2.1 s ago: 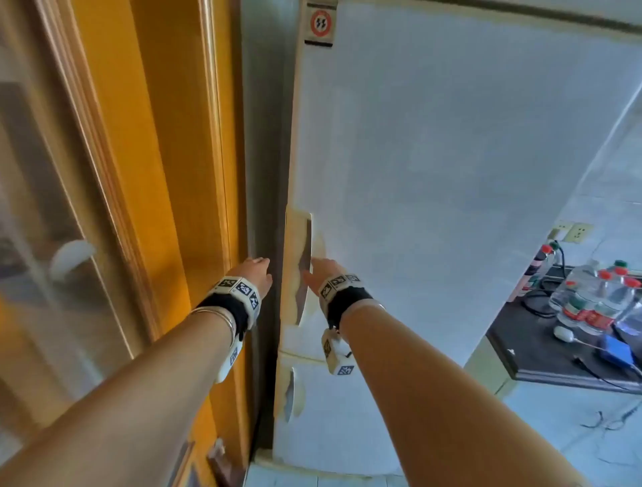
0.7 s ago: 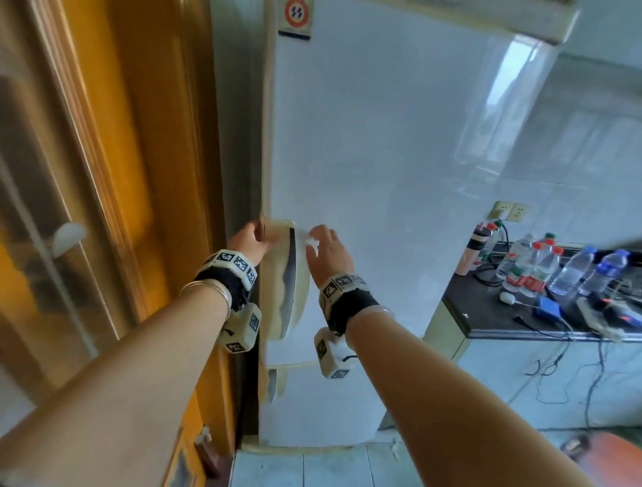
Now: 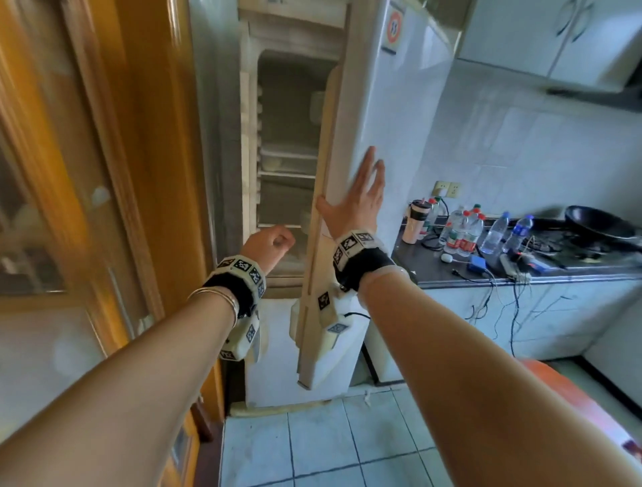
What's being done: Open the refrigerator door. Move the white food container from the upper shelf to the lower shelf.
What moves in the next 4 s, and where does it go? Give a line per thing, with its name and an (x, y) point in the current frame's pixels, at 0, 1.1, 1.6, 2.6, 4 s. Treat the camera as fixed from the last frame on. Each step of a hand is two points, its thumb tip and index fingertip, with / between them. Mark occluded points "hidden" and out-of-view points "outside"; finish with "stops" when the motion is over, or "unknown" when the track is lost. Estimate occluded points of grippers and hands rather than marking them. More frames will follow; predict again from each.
white refrigerator door: (366, 191) (511, 217) (473, 215) stops
left hand: (291, 240)/(297, 244) (383, 282)/(373, 271) (340, 274)/(336, 261) (308, 211)/(310, 204) (278, 142)/(274, 143)
right hand: (321, 197)/(374, 150) (620, 243)/(623, 240) (435, 250)/(447, 220) (329, 222)/(328, 213) (318, 152)/(326, 153)

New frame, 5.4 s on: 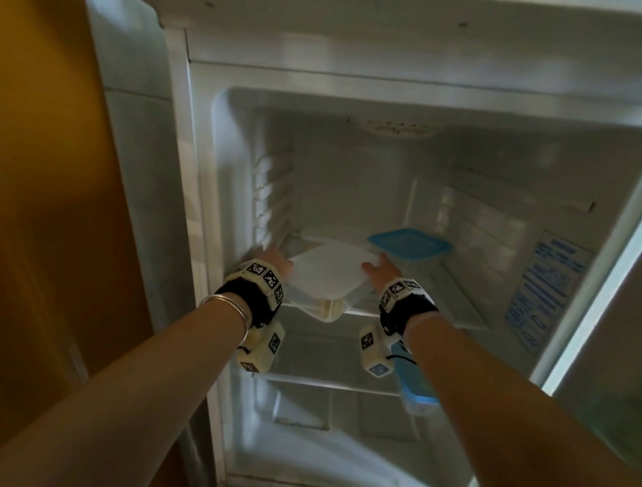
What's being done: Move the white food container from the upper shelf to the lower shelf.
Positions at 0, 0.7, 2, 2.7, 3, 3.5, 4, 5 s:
plain white-lidded food container: (326, 276) (337, 287) (323, 358) (308, 343) (308, 340) (304, 339) (299, 337) (304, 347)
left hand: (287, 262)/(274, 260) (313, 276)/(290, 273) (296, 359)/(281, 354) (290, 338)/(275, 330) (299, 346)/(289, 332) (298, 358)/(289, 331) (292, 357)/(283, 331) (344, 320)/(335, 305)
right hand: (363, 263)/(382, 251) (347, 280)/(365, 281) (342, 367)/(347, 360) (328, 344)/(337, 331) (314, 351)/(338, 335) (309, 351)/(334, 332) (304, 350)/(329, 331) (390, 323)/(395, 320)

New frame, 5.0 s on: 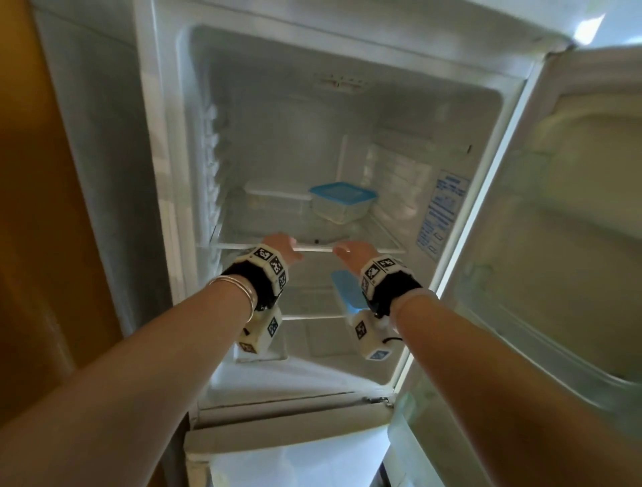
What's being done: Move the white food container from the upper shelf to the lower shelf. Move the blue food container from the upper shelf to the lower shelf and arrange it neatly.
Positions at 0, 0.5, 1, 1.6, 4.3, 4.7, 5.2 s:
blue-lidded food container: (342, 202) (343, 199) (345, 201) (346, 206) (366, 216) stops
left hand: (301, 251)/(290, 243) (327, 198)/(316, 193) (329, 182)/(318, 178) (326, 194)/(317, 191) (257, 219)/(253, 197) (259, 201)/(251, 185) (254, 205)/(261, 181)
right hand: (338, 249)/(341, 250) (354, 202)/(359, 204) (354, 196)/(364, 197) (357, 201)/(364, 198) (296, 201)/(318, 194) (298, 200)/(322, 193) (294, 204)/(317, 189)

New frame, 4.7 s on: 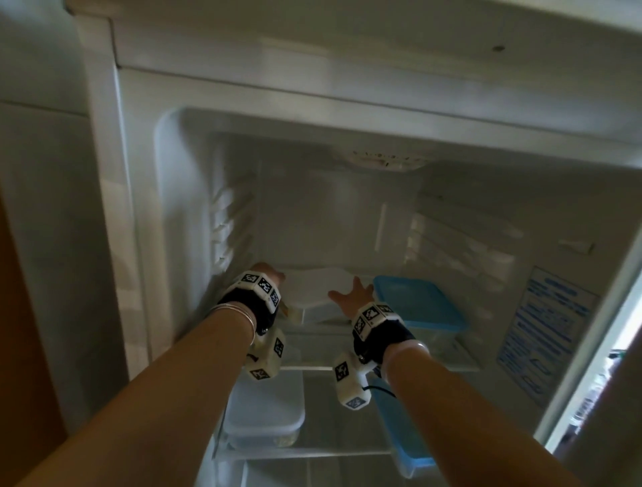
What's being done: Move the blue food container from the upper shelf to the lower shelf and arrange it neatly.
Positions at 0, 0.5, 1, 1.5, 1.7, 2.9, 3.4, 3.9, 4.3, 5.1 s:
white food container with orange label: (313, 292) (311, 295) (300, 309) (296, 322) (290, 355) (290, 411) (274, 389) (274, 390) (267, 378) (267, 378)
left hand: (281, 291)/(272, 269) (274, 299)/(285, 266) (282, 301)/(258, 304) (280, 332)/(258, 331) (271, 368)/(248, 363) (260, 413)/(248, 400) (248, 384)/(239, 379) (253, 387)/(242, 378) (256, 389)/(244, 382) (366, 356)/(352, 353)
right hand: (329, 291)/(358, 277) (325, 296)/(353, 273) (303, 306)/(327, 298) (304, 332)/(324, 316) (302, 363)/(321, 349) (315, 418)/(328, 405) (291, 382)/(308, 363) (285, 385)/(306, 364) (299, 392)/(319, 375) (423, 342)/(430, 330)

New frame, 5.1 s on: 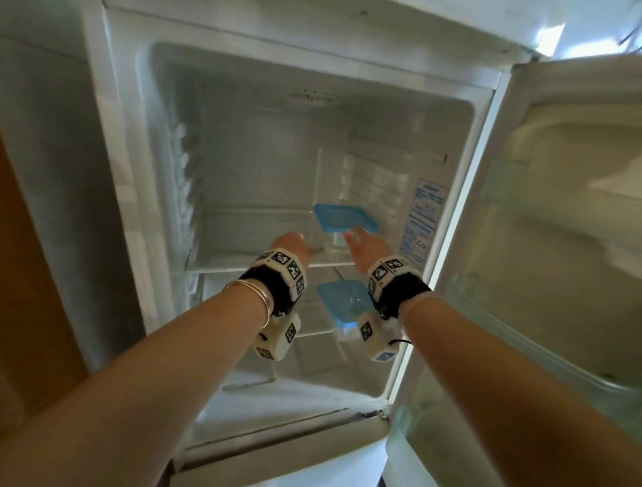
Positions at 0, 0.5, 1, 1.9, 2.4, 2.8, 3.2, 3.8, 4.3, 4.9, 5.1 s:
blue-lidded food container: (344, 224) (344, 223) (340, 225) (317, 283) (301, 319) (298, 321) (292, 318) (290, 313) (289, 299) stops
left hand: (306, 248)/(297, 252) (329, 217)/(317, 233) (332, 224)/(323, 236) (302, 281)/(293, 285) (284, 320)/(277, 328) (284, 324)/(278, 330) (277, 323)/(268, 333) (284, 331)/(277, 315) (281, 317)/(281, 304) (291, 314)/(284, 303) (297, 312)/(289, 301)
right hand: (345, 234)/(352, 231) (362, 222)/(373, 227) (345, 219)/(363, 226) (327, 282)/(347, 279) (313, 320)/(334, 314) (309, 322)/(330, 316) (296, 327)/(324, 310) (298, 333)/(308, 311) (299, 318)/(301, 301) (315, 312)/(320, 295) (332, 323)/(339, 303)

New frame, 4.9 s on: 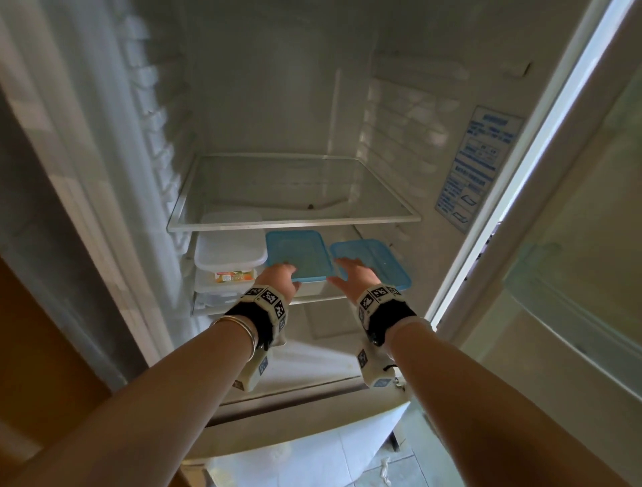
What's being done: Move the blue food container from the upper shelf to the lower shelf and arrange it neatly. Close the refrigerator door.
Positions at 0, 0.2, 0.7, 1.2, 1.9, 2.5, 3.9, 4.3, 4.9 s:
white refrigerator door: (562, 286) (562, 286) (562, 286) (562, 286) (562, 286) (562, 286) outside (625, 290) (535, 331)
blue-lidded food container: (298, 260) (298, 259) (296, 258) (297, 259) (297, 260) (297, 274) stops
blue-lidded food container: (371, 265) (368, 266) (362, 260) (357, 255) (358, 256) (360, 268) stops
left hand: (298, 279)/(291, 265) (306, 277)/(297, 263) (310, 273)/(300, 261) (310, 272)/(302, 262) (309, 276)/(301, 263) (311, 408)/(304, 383) outside outside outside
right hand: (326, 277)/(333, 257) (346, 290)/(354, 267) (341, 287)/(348, 261) (337, 278)/(342, 253) (344, 282)/(350, 259) (357, 416)/(364, 383) outside unknown

